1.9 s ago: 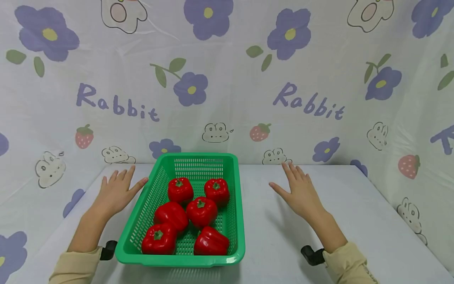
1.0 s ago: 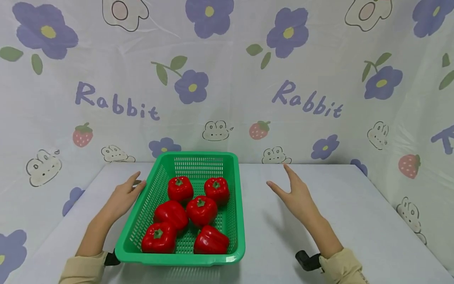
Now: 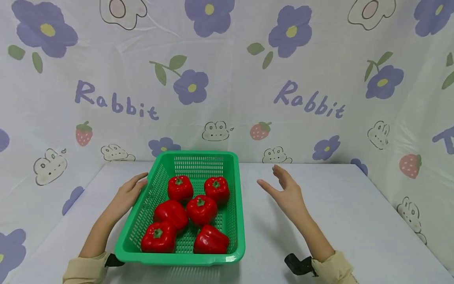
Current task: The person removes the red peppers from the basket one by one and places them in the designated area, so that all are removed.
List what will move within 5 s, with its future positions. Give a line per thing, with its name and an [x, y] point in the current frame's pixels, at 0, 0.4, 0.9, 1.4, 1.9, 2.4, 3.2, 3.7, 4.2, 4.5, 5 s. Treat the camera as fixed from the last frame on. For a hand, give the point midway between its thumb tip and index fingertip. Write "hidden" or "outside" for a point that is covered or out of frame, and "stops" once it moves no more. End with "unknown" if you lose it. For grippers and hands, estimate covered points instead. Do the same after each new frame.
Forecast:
right hand: [267, 170] [261, 170] [252, 172] [242, 174] [232, 176] [218, 181] [203, 191] [190, 201] [178, 210] [174, 214] [169, 220]

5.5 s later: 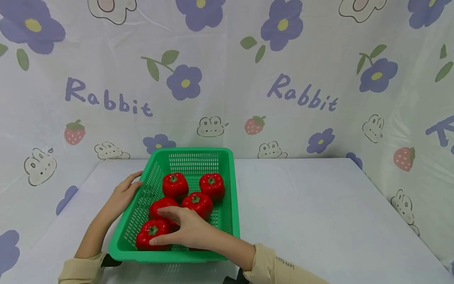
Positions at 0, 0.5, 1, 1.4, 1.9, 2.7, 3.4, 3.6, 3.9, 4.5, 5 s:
red bell pepper: [153, 236] [153, 236] [153, 236] [153, 237] [154, 237] [152, 230] [156, 219] [161, 213] [171, 206] [197, 181] [219, 169]
right hand: [166, 216] [167, 220] [167, 222] [167, 224] [168, 224] [169, 216] [176, 203] [181, 198] [190, 190] [215, 174] [235, 164]

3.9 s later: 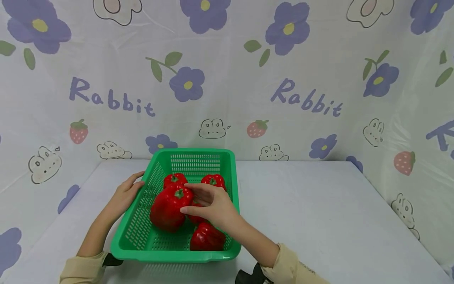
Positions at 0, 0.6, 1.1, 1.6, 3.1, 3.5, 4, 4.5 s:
red bell pepper: [172, 206] [199, 182] [221, 170] [243, 166] [267, 181] stops
right hand: [192, 190] [216, 174] [237, 166] [257, 163] [277, 175] stops

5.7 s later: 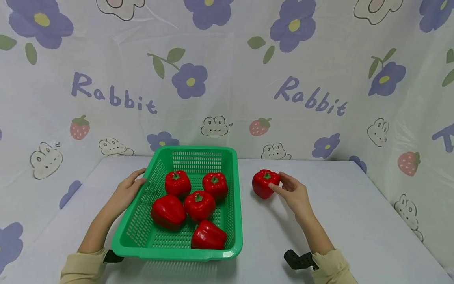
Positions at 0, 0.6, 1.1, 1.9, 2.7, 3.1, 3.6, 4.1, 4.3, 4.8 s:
right hand: [275, 175] [277, 170] [273, 167] [258, 170] [243, 180] [236, 185] [231, 186] [220, 189] [216, 193] [211, 203]

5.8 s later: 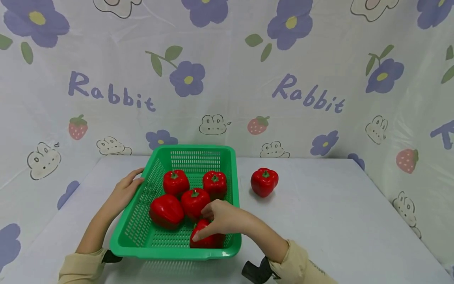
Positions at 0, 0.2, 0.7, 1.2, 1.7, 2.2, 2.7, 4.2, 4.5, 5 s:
red bell pepper: [206, 235] [207, 234] [207, 234] [207, 233] [203, 233] [199, 231] [197, 226] [258, 172] [274, 168] [293, 169]
right hand: [205, 217] [204, 218] [205, 221] [206, 222] [205, 220] [202, 217] [203, 209] [267, 163] [282, 159] [299, 161]

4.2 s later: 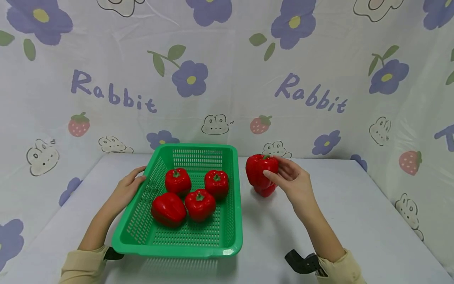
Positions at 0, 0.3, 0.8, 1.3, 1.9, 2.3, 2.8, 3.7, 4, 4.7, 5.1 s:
red bell pepper: [262, 170] [278, 167] [296, 168] [300, 176] [298, 181] [297, 182] [296, 186] stops
right hand: [270, 162] [285, 158] [302, 160] [305, 168] [303, 172] [301, 174] [300, 180] [308, 170] [304, 164] [275, 160] [250, 166]

